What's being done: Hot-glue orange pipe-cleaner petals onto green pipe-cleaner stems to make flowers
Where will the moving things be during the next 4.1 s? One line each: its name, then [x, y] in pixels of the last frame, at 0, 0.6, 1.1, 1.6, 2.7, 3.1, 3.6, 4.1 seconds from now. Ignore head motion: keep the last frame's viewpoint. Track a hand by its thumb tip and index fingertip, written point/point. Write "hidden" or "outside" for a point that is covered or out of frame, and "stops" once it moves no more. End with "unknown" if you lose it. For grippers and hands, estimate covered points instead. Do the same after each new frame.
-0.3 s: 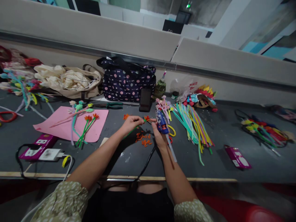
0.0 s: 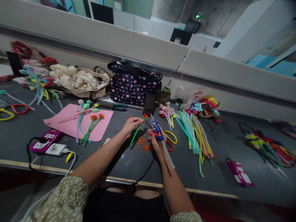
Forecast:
blue hot glue gun: [157, 129] [152, 130] [153, 130] [153, 129] [154, 130] [153, 130] [153, 129] [163, 127]
orange pipe-cleaner flower with green stem: [137, 130] [138, 129] [139, 130] [138, 130] [139, 130] [139, 130] [138, 129] [135, 124]
left hand: [145, 120]/[144, 122] [144, 119]/[143, 121] [145, 120]/[144, 122] [144, 120]/[144, 122] [145, 120]/[144, 122] [145, 120]/[144, 122] [144, 120]/[143, 122] [139, 116]/[138, 118]
right hand: [150, 132]/[150, 131] [146, 134]/[147, 135] [147, 133]/[148, 135] [148, 131]/[149, 137] [147, 132]/[148, 136] [147, 131]/[147, 135] [146, 132]/[148, 136] [154, 128]/[155, 130]

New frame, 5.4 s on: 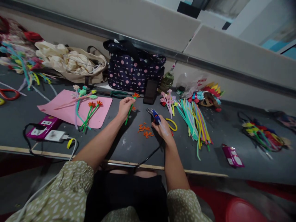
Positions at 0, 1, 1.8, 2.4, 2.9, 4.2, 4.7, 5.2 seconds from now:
blue hot glue gun: [156, 117] [163, 120] [170, 111] [165, 111] [163, 111] [169, 113] [169, 111] [152, 116]
orange pipe-cleaner flower with green stem: [130, 109] [131, 110] [136, 117] [138, 119] [137, 120] [137, 120] [135, 114] [134, 106]
small dark metal snips: [150, 113] [151, 115] [154, 115] [151, 112] [151, 112] [155, 116] [153, 113] [151, 113]
left hand: [136, 100]/[134, 102] [139, 102]/[136, 104] [145, 113]/[144, 114] [146, 116]/[145, 118] [146, 117]/[146, 119] [149, 114]/[146, 116] [143, 106]/[140, 107] [138, 99]/[135, 100]
right hand: [153, 123]/[154, 122] [156, 125]/[158, 125] [159, 112]/[158, 113] [155, 113]/[157, 114] [155, 114]/[156, 114] [160, 112]/[160, 112] [161, 111]/[157, 114] [150, 121]/[151, 120]

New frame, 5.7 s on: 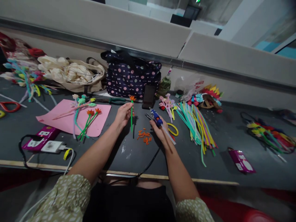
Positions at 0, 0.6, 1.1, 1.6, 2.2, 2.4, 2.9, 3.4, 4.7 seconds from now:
blue hot glue gun: [156, 118] [156, 121] [156, 120] [165, 118] [164, 118] [163, 117] [168, 118] [156, 121] [155, 120]
orange pipe-cleaner flower with green stem: [132, 112] [137, 116] [139, 121] [141, 131] [139, 131] [138, 131] [140, 128] [139, 123] [138, 124]
left hand: [134, 104]/[132, 105] [139, 108]/[138, 108] [143, 111]/[141, 113] [150, 121]/[149, 124] [150, 122]/[149, 126] [150, 123]/[149, 126] [148, 117]/[147, 120] [144, 113]/[143, 115] [144, 113]/[143, 115]
right hand: [151, 121]/[154, 123] [149, 124]/[149, 124] [149, 123]/[150, 123] [154, 119]/[156, 119] [155, 119]/[156, 120] [154, 119]/[156, 120] [159, 118]/[158, 119] [149, 123]/[150, 125] [148, 124]/[149, 126]

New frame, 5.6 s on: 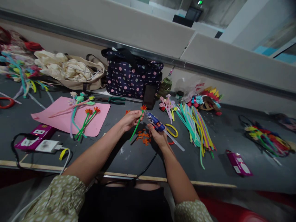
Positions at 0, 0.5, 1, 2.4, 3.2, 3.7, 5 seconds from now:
blue hot glue gun: [156, 122] [155, 120] [160, 120] [151, 122] [163, 118] [169, 117] [164, 118]
orange pipe-cleaner flower with green stem: [137, 125] [136, 122] [137, 122] [130, 114] [133, 120] [137, 125] [139, 129]
left hand: [145, 113]/[143, 116] [143, 113]/[142, 115] [142, 112]/[139, 113] [134, 103]/[133, 106] [142, 111]/[139, 112] [145, 120]/[144, 121] [147, 127]/[146, 128]
right hand: [148, 125]/[149, 128] [149, 122]/[151, 126] [152, 123]/[154, 123] [150, 130]/[150, 126] [156, 122]/[156, 121] [156, 120]/[157, 121] [154, 122]/[156, 122]

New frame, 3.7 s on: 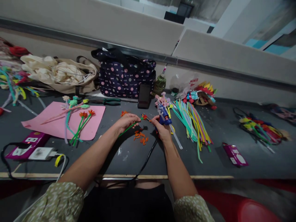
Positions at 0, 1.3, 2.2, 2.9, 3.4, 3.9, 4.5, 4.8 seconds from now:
blue hot glue gun: [164, 115] [160, 116] [158, 118] stops
orange pipe-cleaner flower with green stem: [133, 125] [135, 129] [136, 129] [140, 124] [140, 125] [140, 125] [135, 127] [135, 128]
left hand: [141, 120]/[140, 121] [143, 126]/[142, 127] [144, 126]/[143, 127] [143, 123]/[140, 125] [144, 124]/[141, 126] stops

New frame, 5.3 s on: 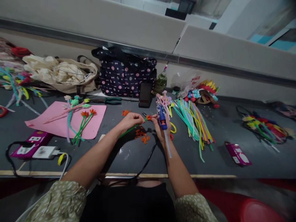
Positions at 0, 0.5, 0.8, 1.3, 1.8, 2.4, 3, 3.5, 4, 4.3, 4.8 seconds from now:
blue hot glue gun: [162, 118] [164, 115] [154, 117] [145, 121] [150, 118] [157, 116] [157, 117] [158, 116] [159, 115] [154, 118] [148, 120]
orange pipe-cleaner flower with green stem: [135, 126] [130, 118] [132, 117] [131, 115] [131, 117] [131, 118] [130, 123] [131, 124] [132, 125] [133, 123] [134, 121]
left hand: [145, 121]/[144, 123] [134, 108]/[131, 108] [135, 108]/[133, 108] [133, 106]/[130, 106] [134, 107]/[132, 107] [136, 108]/[134, 108] [138, 112]/[136, 113] [140, 114]/[139, 116] [142, 116]/[140, 117] [141, 115]/[140, 116] [139, 111]/[139, 114]
right hand: [153, 118]/[155, 117] [155, 116]/[157, 118] [149, 123]/[150, 122] [142, 128]/[144, 125] [146, 124]/[148, 122] [149, 120]/[150, 120] [149, 120]/[148, 121] [148, 119]/[149, 120] [149, 118]/[149, 120] [146, 121]/[148, 122] [144, 125]/[145, 125]

